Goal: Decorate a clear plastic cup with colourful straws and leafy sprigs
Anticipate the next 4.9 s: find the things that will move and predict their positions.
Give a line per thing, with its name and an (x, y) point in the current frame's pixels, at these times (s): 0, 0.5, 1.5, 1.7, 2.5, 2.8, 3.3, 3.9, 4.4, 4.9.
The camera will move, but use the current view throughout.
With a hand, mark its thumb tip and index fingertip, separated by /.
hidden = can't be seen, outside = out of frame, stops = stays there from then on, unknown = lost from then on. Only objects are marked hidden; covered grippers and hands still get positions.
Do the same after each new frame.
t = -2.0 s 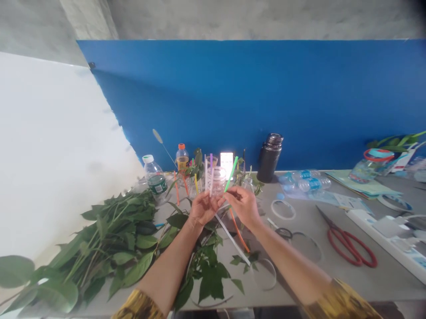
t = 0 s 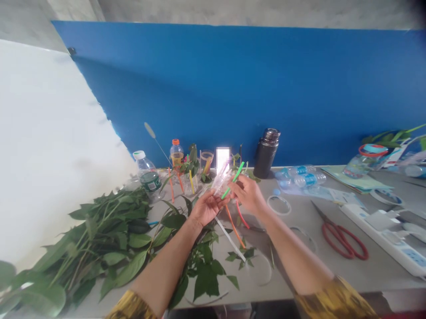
clear plastic cup with straws attached: (222, 184) (217, 181) (219, 181) (220, 181) (220, 181) (220, 181) (221, 181) (222, 181) (219, 180) (215, 179)
green straw: (233, 180) (227, 173) (228, 172) (229, 172) (226, 171) (227, 171) (223, 170) (224, 170) (215, 169) (210, 165)
right hand: (227, 183)/(232, 189) (221, 178)/(230, 184) (219, 174)/(222, 174) (221, 180)/(222, 172) (224, 176)/(226, 181) (224, 176)/(227, 181) (228, 174)/(227, 181) (229, 173)/(229, 180) (231, 164)/(226, 169) (228, 224)/(238, 225)

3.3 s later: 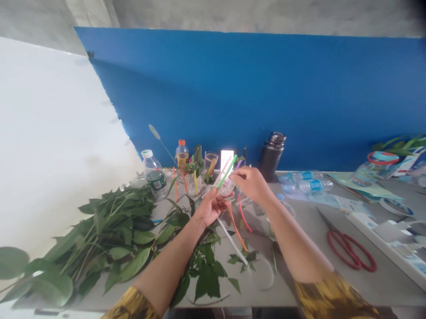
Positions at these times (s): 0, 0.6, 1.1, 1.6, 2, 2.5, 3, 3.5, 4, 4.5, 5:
clear plastic cup with straws attached: (225, 183) (227, 182) (223, 181) (220, 180) (220, 181) (220, 182) (226, 188) (230, 189) stops
green straw: (228, 172) (229, 171) (220, 171) (214, 166) (215, 167) (214, 170) (224, 175) (230, 177) (233, 178) stops
orange straw: (237, 229) (237, 229) (237, 229) (237, 229) (241, 229) (245, 216) (240, 185) (242, 183) stops
left hand: (218, 187)/(225, 189) (224, 192)/(220, 185) (219, 190)/(218, 187) (215, 188)/(219, 185) (214, 188)/(217, 187) (214, 191)/(219, 188) (221, 194)/(219, 196) (227, 196)/(224, 193) (229, 197)/(230, 194) stops
right hand: (232, 176)/(231, 183) (234, 175)/(234, 182) (237, 166)/(231, 171) (231, 226)/(241, 227) (242, 226)/(246, 229) (240, 208)/(237, 209) (238, 186)/(234, 187) (239, 185)/(240, 187) (241, 184)/(241, 187) (240, 184)/(241, 186) (237, 188)/(238, 189)

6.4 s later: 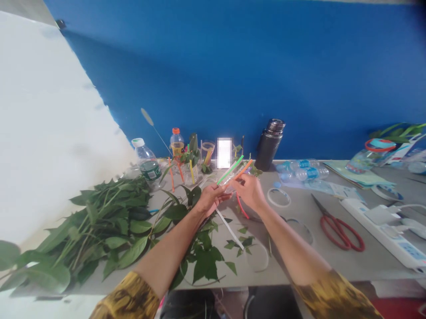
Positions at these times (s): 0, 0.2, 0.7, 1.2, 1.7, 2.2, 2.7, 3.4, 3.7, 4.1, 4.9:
green straw: (231, 169) (232, 168) (235, 166) (232, 168) (230, 168) (232, 168) (231, 167) (232, 168) (231, 168) (228, 165) (220, 160)
orange straw: (238, 175) (240, 174) (243, 171) (240, 173) (240, 173) (239, 174) (238, 172) (238, 172) (236, 171) (232, 169) (222, 161)
left hand: (227, 186)/(228, 186) (227, 185)/(226, 186) (225, 186)/(225, 184) (227, 187)/(226, 181) (229, 189)/(223, 177) (229, 189)/(223, 178) (229, 191)/(224, 179) (230, 192)/(227, 179) (229, 189)/(225, 180) (227, 187)/(222, 180) (218, 182)/(220, 182)
right hand: (231, 181)/(232, 184) (233, 180)/(233, 184) (235, 177)/(236, 181) (232, 180)/(233, 184) (231, 179)/(233, 185) (233, 180)/(231, 175) (232, 179)/(232, 185) (233, 179)/(233, 183) (234, 179)/(231, 183) (235, 177)/(232, 171) (237, 176)/(234, 177)

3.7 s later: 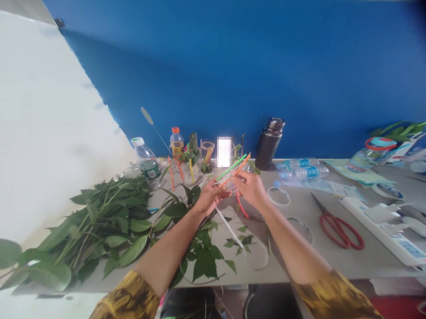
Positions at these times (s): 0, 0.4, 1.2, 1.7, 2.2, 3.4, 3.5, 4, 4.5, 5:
clear plastic cup with straws attached: (228, 177) (226, 177) (224, 173) (217, 168) (214, 168) (188, 152) (191, 152) (203, 163) (205, 167) (211, 172)
green straw: (231, 167) (227, 164) (220, 159) (211, 151) (208, 149) (174, 127) (178, 126) (195, 146) (197, 151) (204, 157)
orange straw: (235, 170) (231, 168) (221, 160) (210, 152) (208, 151) (168, 133) (173, 134) (192, 148) (196, 152) (204, 157)
white straw: hidden hidden hidden hidden hidden (232, 199) (233, 200) (224, 188) (224, 192) (233, 173)
left hand: (228, 188)/(225, 179) (227, 186)/(222, 179) (217, 180)/(219, 181) (209, 177)/(212, 177) (208, 173)/(212, 171) (179, 162)/(195, 160) (182, 162)/(197, 160) (196, 171)/(203, 170) (199, 176)/(204, 176) (205, 179)/(210, 175)
right hand: (233, 178)/(231, 182) (235, 176)/(232, 170) (237, 175)/(233, 176) (229, 195)/(225, 196) (224, 201)/(226, 202) (244, 210)/(248, 216) (243, 209)/(248, 216) (227, 198)/(232, 202) (223, 197)/(225, 200) (224, 188)/(223, 190)

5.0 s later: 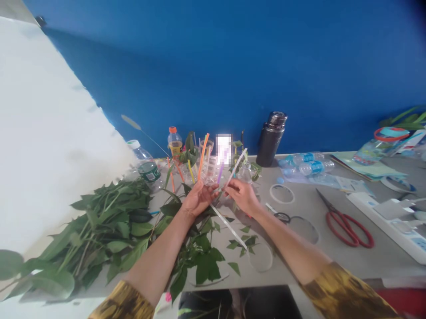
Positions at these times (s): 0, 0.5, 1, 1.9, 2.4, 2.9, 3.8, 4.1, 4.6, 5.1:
clear plastic cup with straws attached: (210, 172) (220, 175) (224, 176) (225, 177) stops
green straw: (202, 157) (214, 161) (220, 163) (222, 164) (225, 163) stops
orange straw: (202, 157) (217, 163) (223, 165) stops
white straw: (234, 172) (239, 164) (244, 160) (241, 158) (244, 158) (245, 158) (249, 157) (247, 157) stops
left hand: (205, 179)/(210, 174) (216, 185)/(217, 178) (220, 186)/(220, 182) (221, 188)/(223, 181) (227, 195)/(225, 182) (226, 196)/(225, 184) (226, 195)/(228, 185) (225, 192)/(228, 187) (229, 197)/(229, 188) (228, 194)/(228, 187)
right hand: (225, 188)/(224, 190) (226, 181)/(228, 185) (231, 178)/(232, 182) (231, 178)/(233, 173) (232, 177)/(234, 173) (232, 177)/(234, 174) (232, 178)/(233, 175) stops

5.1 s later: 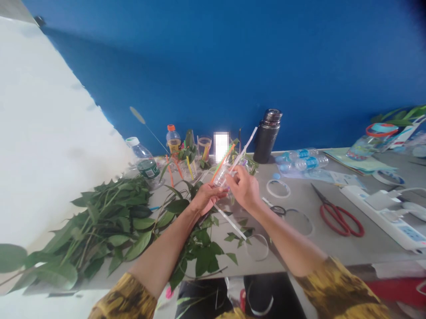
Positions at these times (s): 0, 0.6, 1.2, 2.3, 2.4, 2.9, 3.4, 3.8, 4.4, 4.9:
clear plastic cup with straws attached: (224, 175) (223, 175) (222, 176) (216, 178) (216, 179) (219, 179) (216, 180) (217, 178) stops
green straw: (223, 160) (223, 162) (220, 164) (204, 167) (204, 167) (203, 168) (202, 169) (204, 170) stops
orange straw: (223, 163) (222, 165) (221, 167) (205, 173) (205, 172) (208, 174) (202, 171) (203, 173) stops
white straw: (242, 153) (242, 156) (240, 159) (212, 160) (212, 160) (218, 164) (206, 159) (209, 160) stops
left hand: (226, 189)/(226, 183) (224, 190)/(223, 174) (226, 190)/(220, 174) (226, 190)/(220, 173) (227, 190)/(219, 172) (229, 194)/(223, 177) (224, 187)/(220, 173) stops
right hand: (228, 175)/(230, 173) (226, 178)/(226, 180) (225, 181)/(225, 184) (229, 177)/(228, 177) (227, 179)/(228, 174) (221, 188)/(219, 182) (220, 195)/(219, 178) (221, 194)/(220, 185) (250, 189)/(251, 196) (285, 206)/(283, 211)

